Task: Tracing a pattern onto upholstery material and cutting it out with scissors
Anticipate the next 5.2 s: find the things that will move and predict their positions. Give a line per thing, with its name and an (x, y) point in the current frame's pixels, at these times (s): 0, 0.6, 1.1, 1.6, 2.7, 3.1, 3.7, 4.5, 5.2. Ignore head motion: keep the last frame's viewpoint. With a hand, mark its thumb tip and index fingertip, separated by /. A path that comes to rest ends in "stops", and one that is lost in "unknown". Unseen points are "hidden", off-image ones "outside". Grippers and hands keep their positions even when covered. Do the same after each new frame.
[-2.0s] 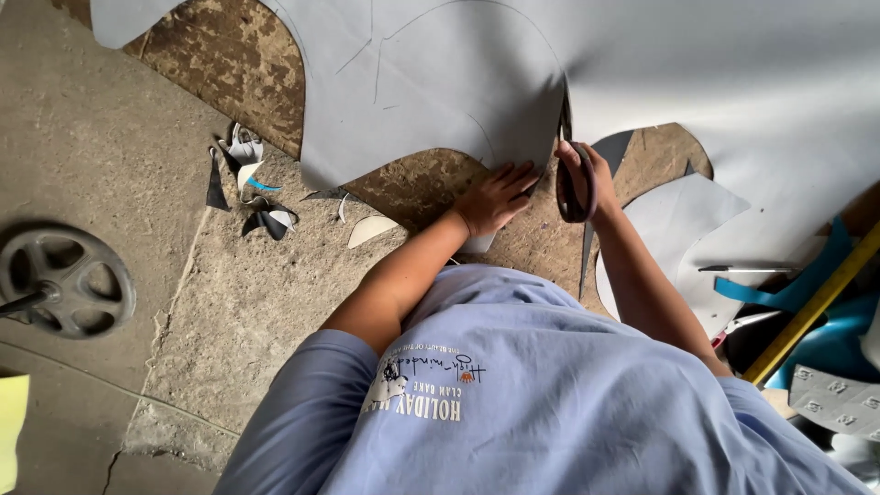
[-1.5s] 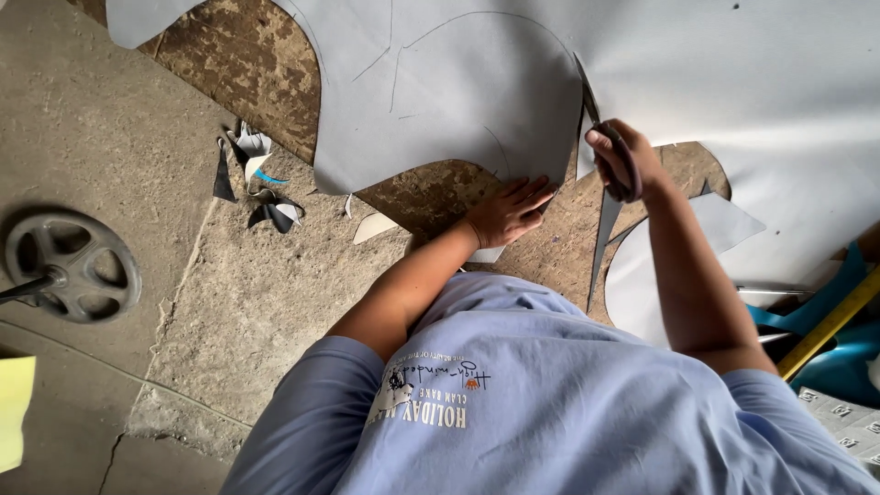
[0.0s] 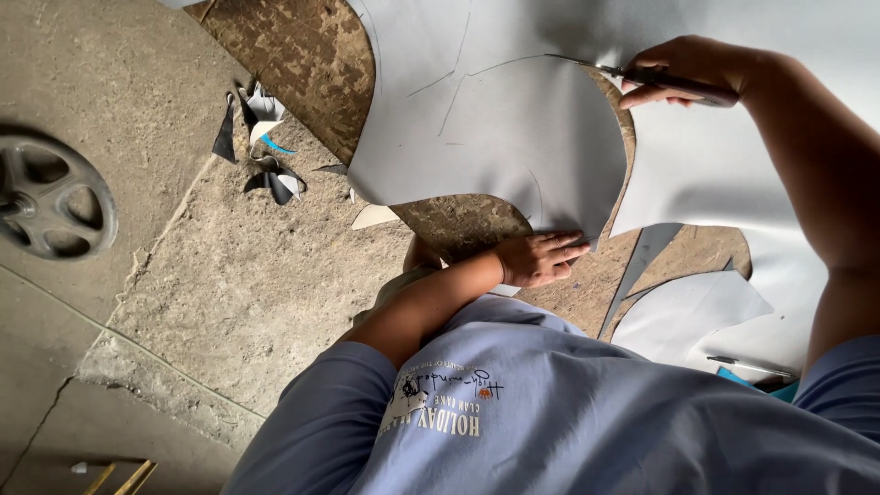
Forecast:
large dark-handled scissors: (643, 78) (603, 61) (550, 61) (436, 101) (783, 447) (752, 449) (623, 337) (576, 299) (580, 297)
curved gray upholstery piece: (509, 131) (508, 138) (501, 144) (509, 153) (611, 197) (624, 193) (541, 150) (514, 191) (515, 197)
left hand: (566, 271)/(562, 267) (564, 277)/(562, 270) (568, 276)/(564, 272) (569, 275)/(571, 270) (662, 151)/(678, 96) (654, 140)/(652, 121) (510, 191)/(458, 171) (504, 251)/(500, 250) (512, 261)/(509, 263)
right hand: (623, 106)/(631, 101) (592, 93)/(589, 85) (546, 97)/(542, 72) (439, 137)/(431, 109) (786, 441)/(767, 418) (753, 444)/(737, 424) (610, 326)/(608, 325) (575, 290)/(559, 292) (583, 286)/(560, 291)

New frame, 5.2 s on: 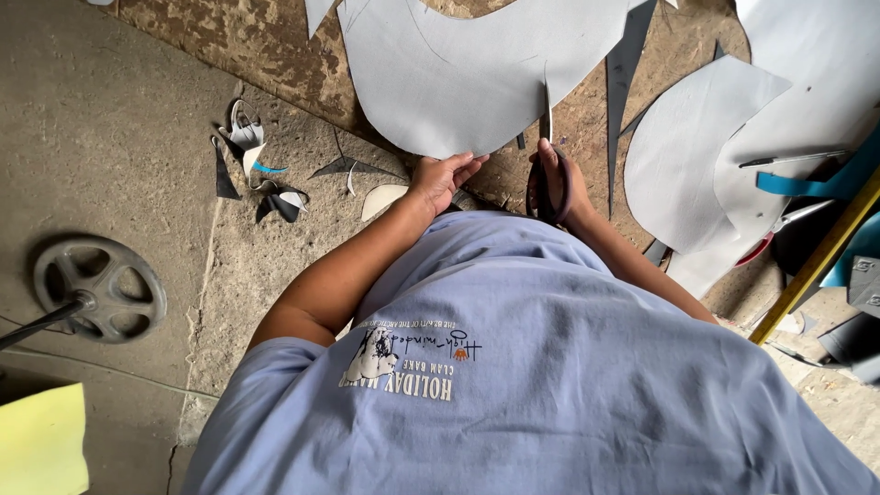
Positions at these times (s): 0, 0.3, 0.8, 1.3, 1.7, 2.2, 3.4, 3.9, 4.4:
large dark-handled scissors: (549, 154) (553, 146) (549, 131) (559, 110) (534, 167) (507, 164) (468, 162) (463, 157) (460, 157)
curved gray upholstery piece: (451, 85) (454, 92) (447, 111) (431, 131) (360, 83) (364, 90) (368, 115) (374, 104) (370, 97)
left hand: (474, 153)/(474, 157) (475, 161)/(471, 164) (469, 178)/(462, 170) (447, 194)/(439, 183) (340, 119)/(330, 120) (419, 127)/(413, 128) (438, 165)/(423, 168) (439, 170)/(428, 175) (368, 142)/(349, 156)
right hand: (543, 138)/(531, 161) (547, 125)/(536, 152) (533, 111)/(531, 140) (547, 88)/(544, 117) (525, 172)/(523, 179) (492, 175)/(504, 181) (454, 171)/(464, 172) (441, 150)/(457, 163) (437, 146)/(453, 172)

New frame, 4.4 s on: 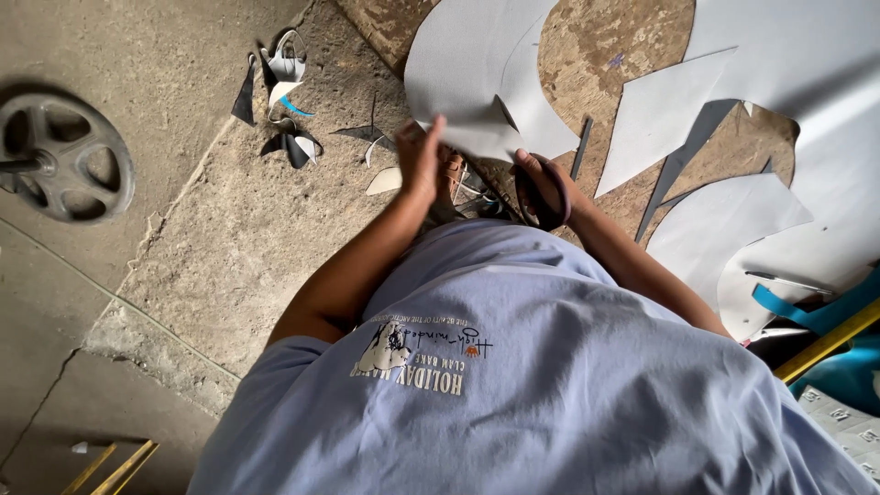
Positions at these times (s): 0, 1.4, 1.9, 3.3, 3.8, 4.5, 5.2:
large dark-handled scissors: (529, 165) (567, 174) (557, 174) (548, 142) (562, 120) (582, 151) (575, 148)
curved gray upholstery piece: (470, 76) (520, 99) (518, 104) (521, 88) (535, 86) (510, 91) (486, 86)
left hand: (454, 116)/(421, 122) (510, 125)/(479, 95) (510, 135)/(482, 102) (503, 139)/(496, 128) (525, 139)/(519, 131) (463, 142)/(459, 103) (423, 140)/(442, 89)
right hand: (515, 146)/(516, 177) (556, 161)/(544, 191) (544, 154)/(540, 178) (541, 106)/(515, 117) (561, 84)/(525, 96) (583, 127)/(564, 152) (561, 156)/(559, 161)

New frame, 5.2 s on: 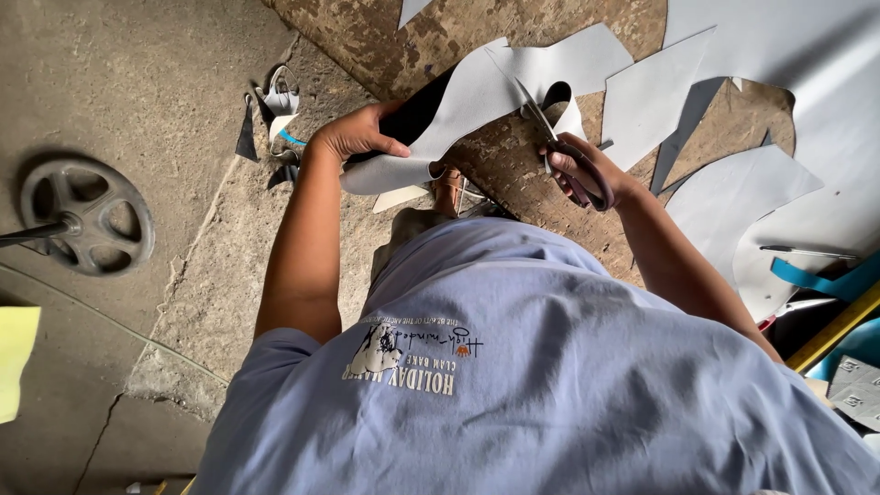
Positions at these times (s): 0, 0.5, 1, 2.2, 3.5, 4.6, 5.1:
large dark-handled scissors: (558, 146) (574, 153) (602, 164) (714, 202) (786, 265) (466, 19) (478, 8)
curved gray upholstery piece: (461, 99) (422, 64) (516, 2) (663, 59) (725, 177) stops
left hand: (409, 158)/(422, 106) (440, 110)/(451, 81) (538, 54)/(535, 54) (658, 138)/(664, 135) (578, 135)/(595, 118) outside outside
right hand: (545, 155)/(545, 160) (561, 165)/(554, 163) (588, 165)/(578, 161) (692, 228)/(681, 179) (776, 259)/(780, 253) (450, 6)/(447, 31) outside/(464, 16)

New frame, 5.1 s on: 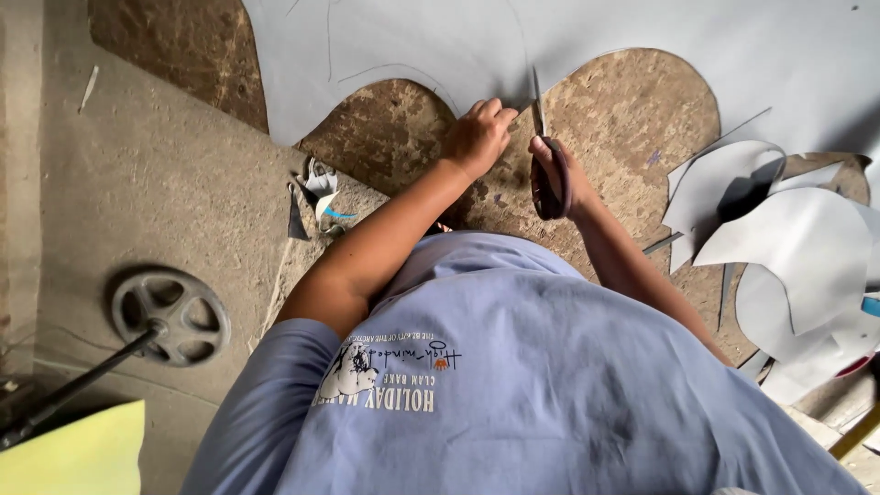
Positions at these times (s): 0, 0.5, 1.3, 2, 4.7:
large dark-handled scissors: (545, 148) (536, 148) (533, 99) (531, 54) hidden
curved gray upholstery piece: (419, 34) (419, 34) (408, 45) (386, 31) (369, 50)
left hand: (504, 130)/(508, 122) (503, 133)/(512, 121) (489, 144)/(494, 136) (488, 146)/(499, 122) (503, 147)/(507, 125)
right hand: (532, 135)/(528, 152) (529, 132)/(521, 149) (521, 87)/(521, 107) (510, 58)/(521, 70) unknown

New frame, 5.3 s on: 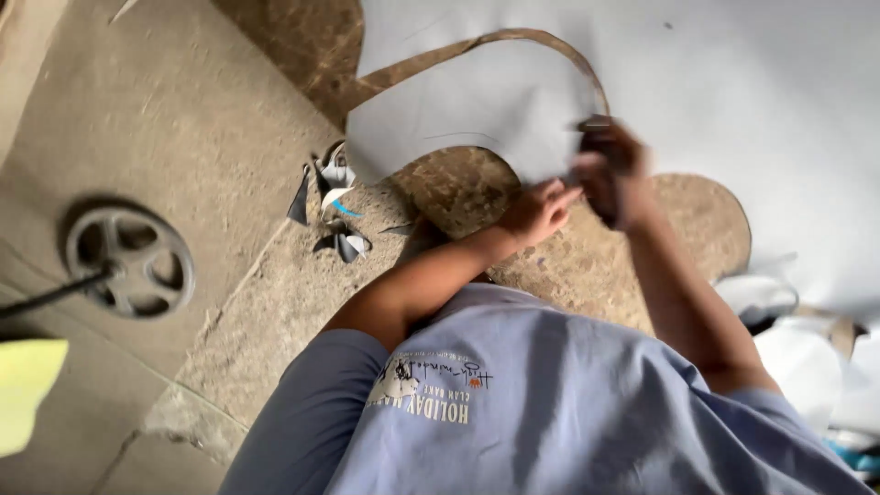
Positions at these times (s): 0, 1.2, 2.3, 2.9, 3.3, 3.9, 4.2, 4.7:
large dark-handled scissors: (597, 165) (659, 351) (587, 224) (590, 229) (597, 223) (613, 227) (592, 243) (566, 253)
curved gray upholstery piece: (495, 96) (716, 161) (544, 113) (541, 117) (533, 129) (516, 142) (515, 110) (502, 80)
left hand: (572, 211)/(586, 195) (728, 91)/(715, 66) (551, 171)/(545, 175) (548, 179)/(545, 184) (533, 185)/(529, 189) (501, 202)/(494, 200) (443, 123)/(447, 117) (555, 159)/(573, 144)
right hand: (573, 158)/(569, 134) (655, 337)/(656, 335) (603, 207)/(569, 214) (592, 210)/(572, 221) (599, 200)/(579, 214) (622, 205)/(599, 221) (593, 226)/(578, 236) (565, 243)/(548, 248)

